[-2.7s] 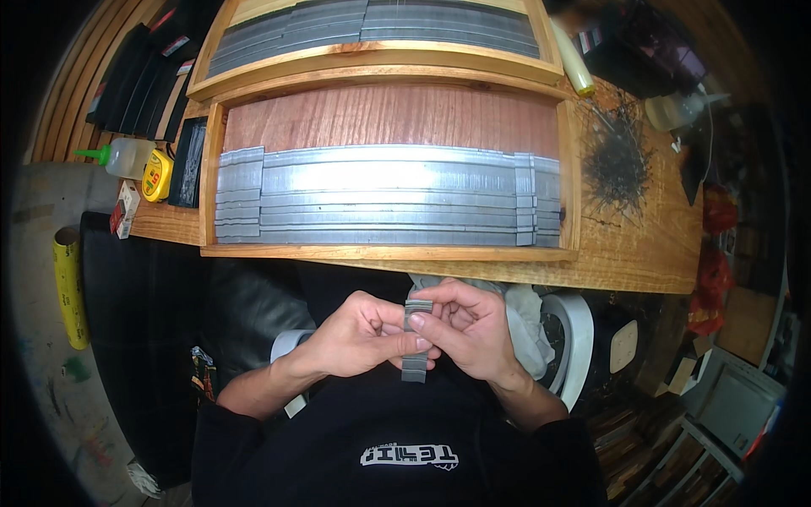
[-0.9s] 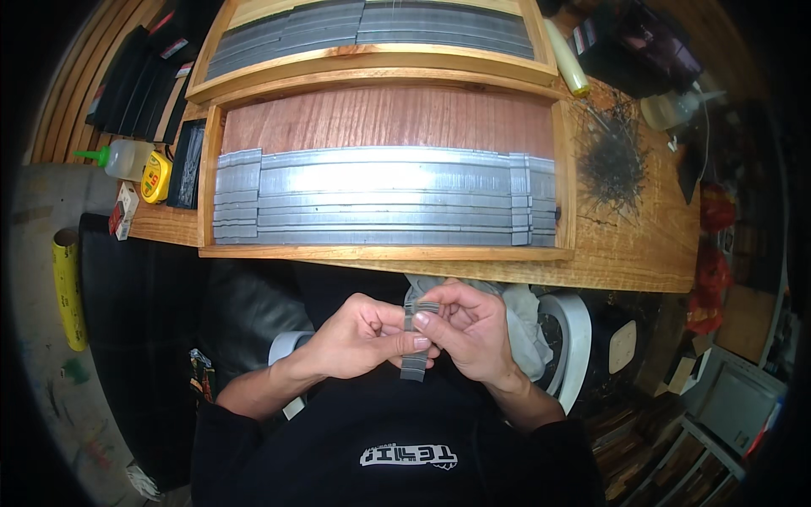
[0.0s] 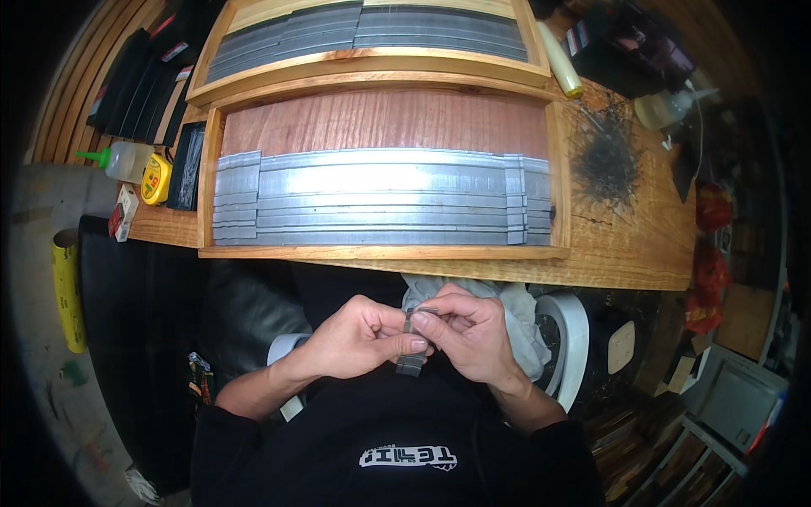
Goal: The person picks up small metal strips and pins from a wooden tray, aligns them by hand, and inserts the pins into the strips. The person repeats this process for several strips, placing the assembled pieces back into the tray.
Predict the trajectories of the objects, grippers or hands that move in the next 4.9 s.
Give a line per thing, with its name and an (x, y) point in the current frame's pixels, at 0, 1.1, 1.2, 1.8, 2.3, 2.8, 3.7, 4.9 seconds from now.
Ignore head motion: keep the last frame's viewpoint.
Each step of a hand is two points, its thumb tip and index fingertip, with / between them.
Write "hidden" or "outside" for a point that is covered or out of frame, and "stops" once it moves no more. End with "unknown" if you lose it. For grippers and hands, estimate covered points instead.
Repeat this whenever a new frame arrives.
bundle of thin metal strips: (413, 342) (406, 306) (410, 304) (433, 121) (401, 58) (377, 18) (368, 26) (374, 18)
right hand: (418, 319)/(413, 314) (635, 244)/(634, 236) (642, 224)/(641, 217) (439, 129)/(430, 113) (425, 97)/(411, 86) outside (382, 0)/(383, 1) (711, 105)/(723, 96)

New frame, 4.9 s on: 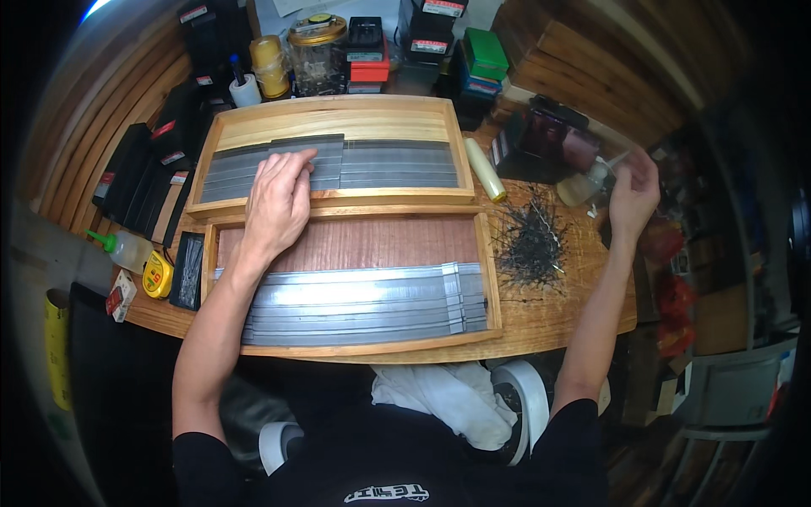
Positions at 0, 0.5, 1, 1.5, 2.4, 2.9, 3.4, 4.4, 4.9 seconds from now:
bundle of thin metal strips: hidden hidden hidden hidden (239, 307) (239, 307) (244, 303) (366, 406) (393, 390)
left hand: (304, 171)/(313, 152) (301, 170)/(307, 153) (303, 169)/(307, 154) (304, 170)/(307, 156) (422, 387)/(432, 366) (261, 359)/(249, 345) (257, 352)/(250, 340) (370, 404)/(374, 398) (400, 386)/(406, 380)
right hand: (620, 163)/(633, 148) (588, 157)/(602, 138) (591, 150)/(605, 138) (595, 151)/(604, 140) (462, 264)/(452, 254) (271, 279)/(262, 270) (238, 268)/(251, 264) (388, 447)/(379, 437) (386, 429)/(386, 418)

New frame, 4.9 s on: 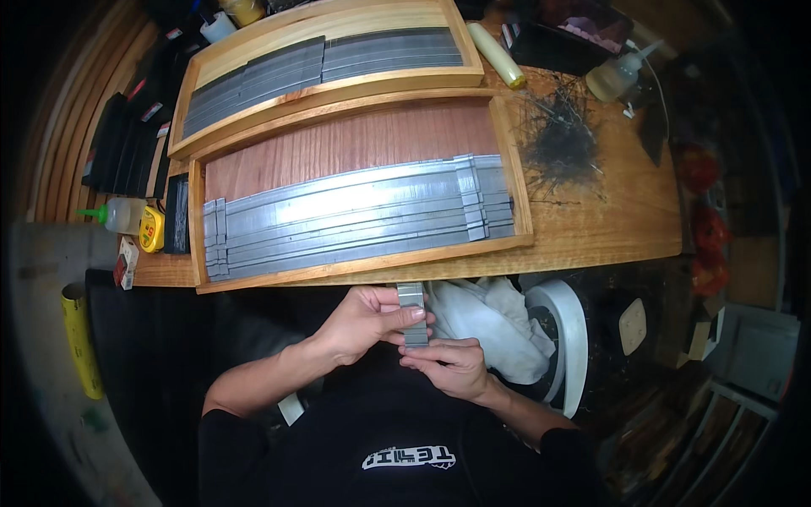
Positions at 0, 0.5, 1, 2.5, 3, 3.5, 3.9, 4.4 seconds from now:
bundle of thin metal strips: (413, 316) (412, 333) (417, 341) (418, 353) (422, 345) (417, 355) (412, 345) (404, 337)
left hand: (419, 311)/(428, 303) (422, 329)/(431, 298) (426, 335)/(436, 314) (425, 342)/(436, 330) (430, 339)/(438, 334) (424, 345)/(435, 335) (416, 338)/(427, 330) (410, 338)/(420, 331)
right hand: (407, 362)/(406, 349) (553, 299)/(494, 292) (556, 293)/(491, 289) (412, 395)/(403, 301) (553, 312)/(472, 268) (414, 400)/(401, 308) (406, 381)/(389, 314) (397, 381)/(384, 316)

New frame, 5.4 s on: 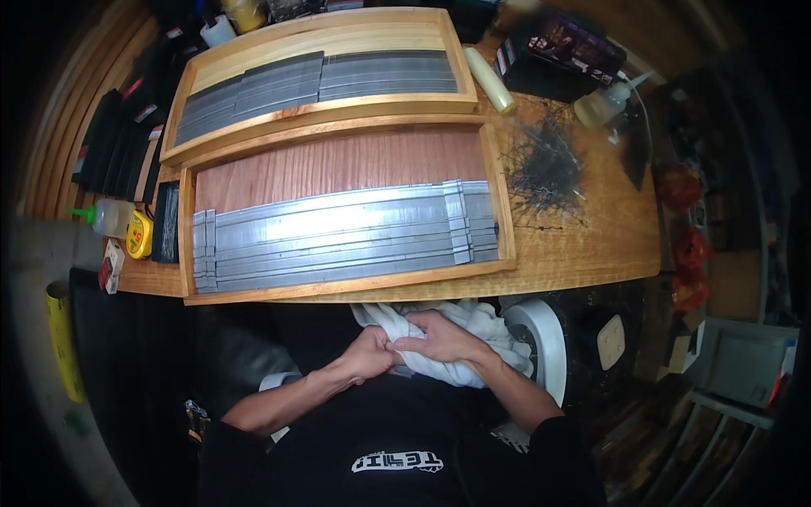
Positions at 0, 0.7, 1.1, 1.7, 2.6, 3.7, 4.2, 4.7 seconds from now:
bundle of thin metal strips: hidden (398, 340) (393, 325) (395, 358) (387, 348) (372, 356) stops
white cloth rag: (444, 345) (468, 345) (455, 332) stops
left hand: (405, 357)/(408, 358) (404, 354)/(411, 346) (395, 320)/(418, 305) (404, 355)/(416, 351) (398, 336)/(410, 313) (385, 359)/(386, 346) (376, 357)/(380, 344) (377, 354)/(384, 341)
right hand: (394, 350)/(399, 335) (419, 326)/(420, 308) (395, 330)/(388, 308) (396, 339)/(389, 334) (383, 352)/(379, 340) (373, 356)/(371, 344) stops

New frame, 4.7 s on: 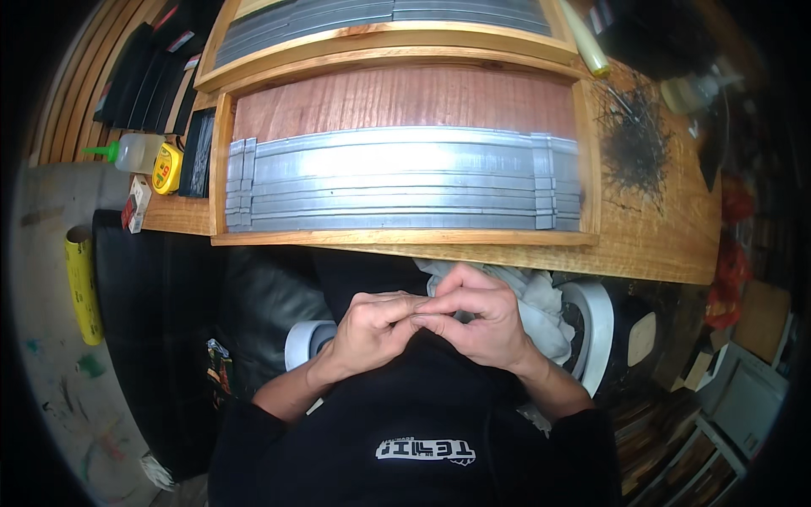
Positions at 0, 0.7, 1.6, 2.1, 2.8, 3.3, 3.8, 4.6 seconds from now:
bundle of thin metal strips: (416, 314) (419, 309) (424, 307) (425, 308) (427, 304) (426, 305) (432, 289) (453, 293)
left hand: (427, 315)/(437, 301) (428, 317)/(440, 302) (432, 319)/(444, 302) (433, 320)/(443, 304) (436, 319)/(444, 302) (437, 320)/(441, 306) (430, 301)/(439, 275) (458, 279)/(486, 257)
right hand: (420, 320)/(420, 307) (422, 321)/(420, 305) (427, 317)/(426, 304) (428, 318)/(426, 303) (429, 316)/(429, 300) (429, 314)/(429, 299) (583, 291)/(593, 283) (466, 298)/(462, 286)

